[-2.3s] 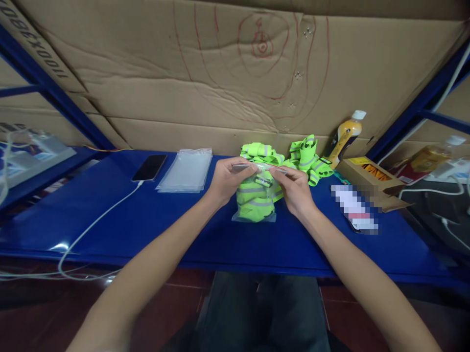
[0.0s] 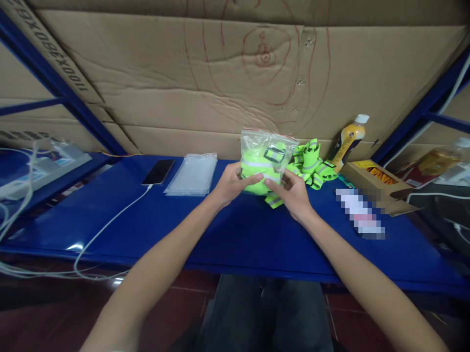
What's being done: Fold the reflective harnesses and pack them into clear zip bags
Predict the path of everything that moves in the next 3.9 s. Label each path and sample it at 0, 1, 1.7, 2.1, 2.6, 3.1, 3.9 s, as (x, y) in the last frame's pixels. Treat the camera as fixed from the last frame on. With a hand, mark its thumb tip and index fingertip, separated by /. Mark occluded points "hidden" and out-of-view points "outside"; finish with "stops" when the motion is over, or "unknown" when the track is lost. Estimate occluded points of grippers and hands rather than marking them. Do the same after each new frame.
clear zip bag with a folded neon harness: (264, 163) (278, 156) (276, 159) (268, 162) (262, 164) (245, 168) (226, 173)
left hand: (266, 177)/(264, 168) (268, 181)/(263, 171) (267, 181)/(258, 180) (265, 175)/(263, 165) (261, 171)/(258, 161) unknown
right hand: (262, 182)/(268, 173) (267, 178)/(272, 171) (268, 175)/(270, 173) (259, 186)/(264, 179) (256, 188)/(267, 187) (264, 184)/(263, 179) (264, 187)/(262, 183)

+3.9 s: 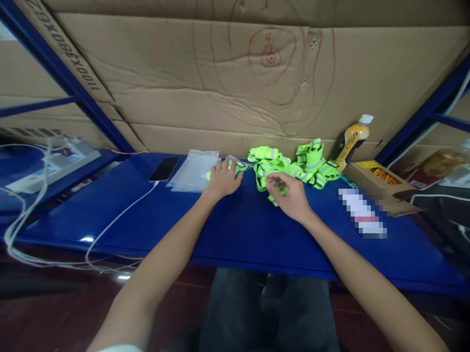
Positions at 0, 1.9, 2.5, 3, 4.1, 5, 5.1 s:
empty clear zip bag: (194, 170) (194, 170) (198, 169) (259, 158) (273, 165) (227, 139) (225, 141)
neon reflective harness with black buckle: (270, 181) (270, 181) (270, 181) (270, 181) (270, 181) (280, 164) (283, 161)
right hand: (268, 184)/(266, 180) (267, 186)/(265, 185) (267, 187)/(264, 187) (278, 164)/(275, 168) (286, 170)/(283, 170) (284, 160)/(286, 159) (285, 148)/(290, 149)

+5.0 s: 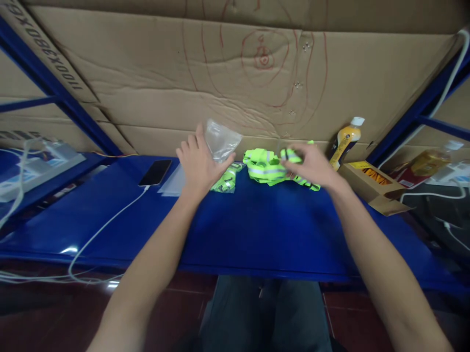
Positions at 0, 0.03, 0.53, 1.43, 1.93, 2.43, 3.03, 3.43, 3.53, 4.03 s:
empty clear zip bag: (220, 143) (219, 145) (187, 168) stops
neon reflective harness with black buckle: (275, 168) (279, 166) (267, 135) (275, 107) (265, 124) (264, 131) (275, 149) (271, 144) (272, 146) (268, 143)
left hand: (236, 156)/(201, 126) (235, 156)/(198, 127) (272, 171)/(250, 133) (276, 128)/(270, 113) (257, 145)/(257, 136) (240, 125)/(240, 107) (264, 148)/(272, 110) (271, 135)/(267, 117) (269, 141)/(266, 128) (250, 131)/(250, 124)
right hand: (279, 163)/(281, 162) (280, 151)/(285, 152) (282, 78)/(286, 88) (267, 126)/(273, 119) (283, 95)/(282, 98) (265, 114)/(275, 119) (273, 131)/(274, 130) (275, 127)/(274, 122) (273, 128)/(272, 124) (280, 116)/(283, 115)

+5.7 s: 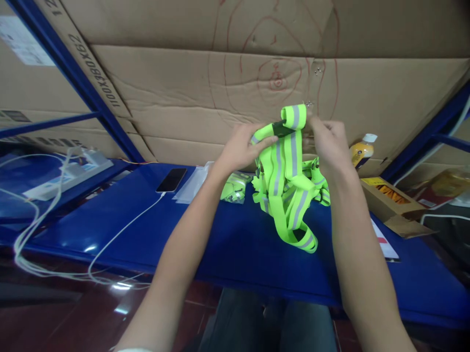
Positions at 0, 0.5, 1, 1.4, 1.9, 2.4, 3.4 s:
left hand: (284, 139)/(272, 143) (276, 138)/(272, 147) (264, 118)/(267, 135) (297, 152)/(290, 135) (287, 137)/(277, 134) (296, 159)/(294, 143) (290, 159)/(290, 146)
right hand: (307, 107)/(289, 129) (270, 144)/(273, 118) (277, 141)/(273, 135) (280, 140)/(300, 155) (280, 141)/(294, 150) (287, 131)/(299, 144) (281, 158)/(280, 139)

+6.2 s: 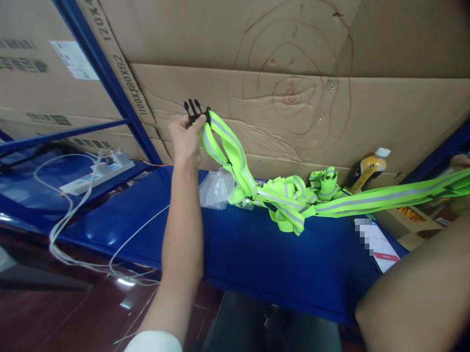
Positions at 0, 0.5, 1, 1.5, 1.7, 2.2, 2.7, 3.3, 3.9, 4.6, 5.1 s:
neon reflective harness with black buckle: (283, 200) (289, 202) (299, 205) (294, 199) (294, 199) (296, 196) (299, 191) (298, 187) (289, 178) (285, 176) (294, 186)

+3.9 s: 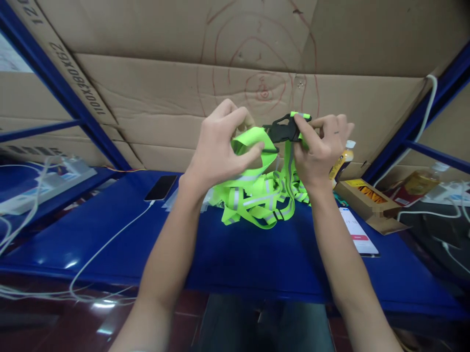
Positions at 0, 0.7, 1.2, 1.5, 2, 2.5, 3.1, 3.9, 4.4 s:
neon reflective harness with black buckle: (263, 174) (260, 173) (268, 182) (268, 180) (271, 171) (269, 164) (271, 182) (264, 178) (262, 176)
left hand: (270, 145)/(254, 139) (260, 136)/(251, 137) (277, 147)/(276, 159) (272, 135)/(265, 143) (266, 123)/(259, 144) (265, 132)/(256, 128) (279, 164)/(262, 161) (277, 175)/(269, 162) (273, 148)/(265, 157)
right hand: (304, 134)/(293, 116) (280, 143)/(283, 112) unknown

